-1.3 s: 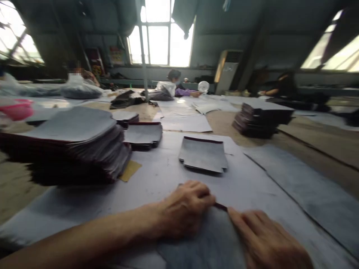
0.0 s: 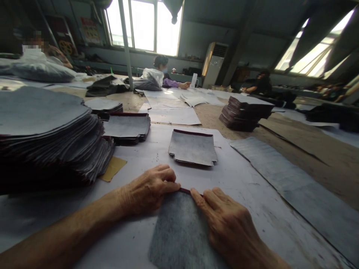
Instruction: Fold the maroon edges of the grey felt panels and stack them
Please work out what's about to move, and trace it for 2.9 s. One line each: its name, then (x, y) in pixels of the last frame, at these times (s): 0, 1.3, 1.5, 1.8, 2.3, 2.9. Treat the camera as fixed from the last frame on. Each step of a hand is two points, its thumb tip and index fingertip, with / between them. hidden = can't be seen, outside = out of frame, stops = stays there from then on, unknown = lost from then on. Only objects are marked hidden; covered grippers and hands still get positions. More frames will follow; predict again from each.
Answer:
grey felt panel with maroon edge: (185, 230) (182, 219) (181, 218) (181, 219) (184, 223) (186, 233)
left hand: (168, 187)/(180, 193) (161, 202)/(175, 200) (161, 205)/(177, 198) (161, 205)/(175, 200) (164, 198)/(175, 195) (169, 197)/(178, 174)
right hand: (215, 209)/(192, 192) (191, 196)/(171, 184) (190, 196)/(171, 184) (190, 198)/(168, 184) (192, 195)/(176, 185) (195, 194)/(194, 197)

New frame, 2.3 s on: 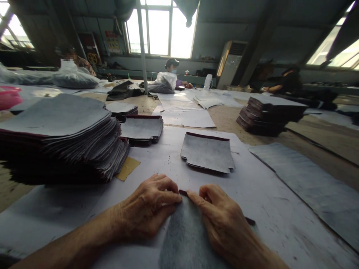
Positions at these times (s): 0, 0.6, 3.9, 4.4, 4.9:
grey felt panel with maroon edge: (197, 235) (198, 241) (205, 151) stops
left hand: (175, 203)/(187, 202) (181, 203)/(191, 179) (170, 155)/(173, 162) (175, 164)/(176, 168) (178, 173)/(180, 176)
right hand: (205, 203)/(188, 190) (209, 203)/(208, 206) (220, 145)/(224, 142) (263, 179)/(265, 178) outside

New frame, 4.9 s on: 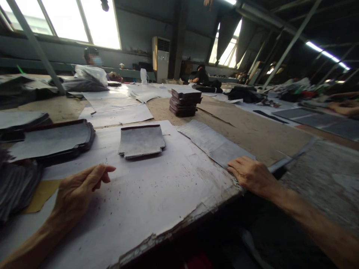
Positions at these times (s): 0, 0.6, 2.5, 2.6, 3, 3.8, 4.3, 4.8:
grey felt panel with maroon edge: (231, 155) (232, 152) (162, 201) (156, 200) (158, 200) (155, 196) (155, 199) (153, 200)
left hand: (106, 168)/(113, 170) (132, 188)/(141, 178) (134, 188)/(145, 184) (130, 188)/(141, 185) (137, 180)/(151, 175) (138, 175)/(152, 169) (143, 179)/(153, 173) (144, 180)/(151, 177)

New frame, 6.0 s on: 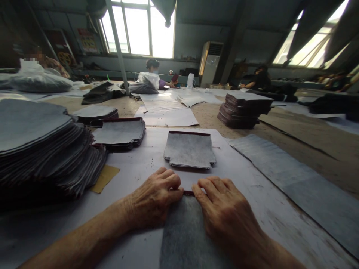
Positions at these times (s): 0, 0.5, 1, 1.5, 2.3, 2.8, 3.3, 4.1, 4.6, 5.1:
grey felt panel with maroon edge: (200, 235) (201, 229) (201, 230) (202, 230) (207, 239) (211, 241) (209, 236) (209, 235) (212, 242) (209, 238)
left hand: (174, 197)/(185, 198) (170, 187)/(180, 190) (165, 191)/(177, 199) (163, 196)/(168, 204) (164, 186)/(168, 192) (211, 198)/(221, 193) (223, 200)/(234, 205) (219, 209)/(234, 208) (215, 201)/(237, 182) (195, 198)/(201, 197)
right hand: (205, 198)/(191, 193) (196, 206)/(184, 202) (194, 205)/(177, 196) (196, 203)/(173, 188) (227, 199)/(210, 193) (263, 226)/(241, 210) (259, 227)/(237, 202) (262, 220)/(241, 198) (262, 221)/(247, 188) (239, 198)/(230, 190)

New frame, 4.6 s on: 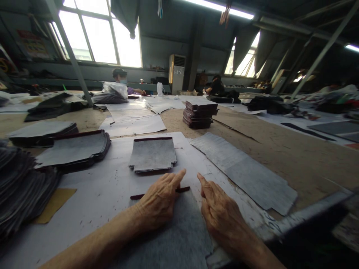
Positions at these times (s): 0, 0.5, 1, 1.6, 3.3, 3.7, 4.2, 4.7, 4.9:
grey felt panel with maroon edge: (169, 230) (169, 228) (170, 223) (170, 213) (170, 191) (159, 155) (157, 154) (152, 153) (152, 153)
grey felt panel with maroon edge: (263, 183) (263, 183) (263, 183) (263, 183) (263, 183) (263, 183) (263, 183) (263, 183) (269, 176)
left hand: (173, 194)/(188, 173) (155, 197)/(161, 194) (161, 192)/(162, 200) (153, 190)/(152, 201) (122, 150)/(135, 161) (123, 155)/(128, 156) (136, 161)/(137, 156) (135, 162)/(131, 155) (140, 165)/(137, 156)
right hand: (207, 199)/(196, 176) (190, 186)/(184, 182) (183, 190)/(177, 189) (183, 189)/(185, 199) (191, 172)/(194, 185) (168, 142)/(170, 143) (168, 146)/(172, 145) (208, 167)/(209, 166) (241, 185)/(237, 177)

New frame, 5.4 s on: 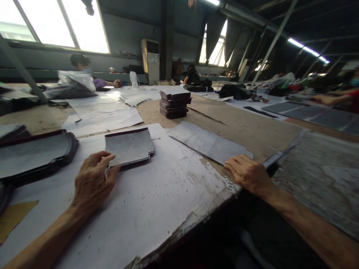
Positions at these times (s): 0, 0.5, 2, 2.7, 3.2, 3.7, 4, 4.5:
grey felt panel with maroon edge: (227, 151) (226, 153) (252, 140) (267, 137) outside (157, 213) (92, 239) (92, 218)
left hand: (117, 163)/(114, 157) (117, 164)/(115, 158) (214, 173)/(219, 159) (218, 176)/(219, 167) (220, 171)/(213, 160) (138, 200)/(144, 189) (104, 211)/(119, 203) (119, 191)/(129, 186)
right hand: (227, 164)/(228, 167) (226, 162)/(227, 169) (223, 159)/(223, 154) (243, 132)/(246, 128) (263, 140)/(260, 143) unknown

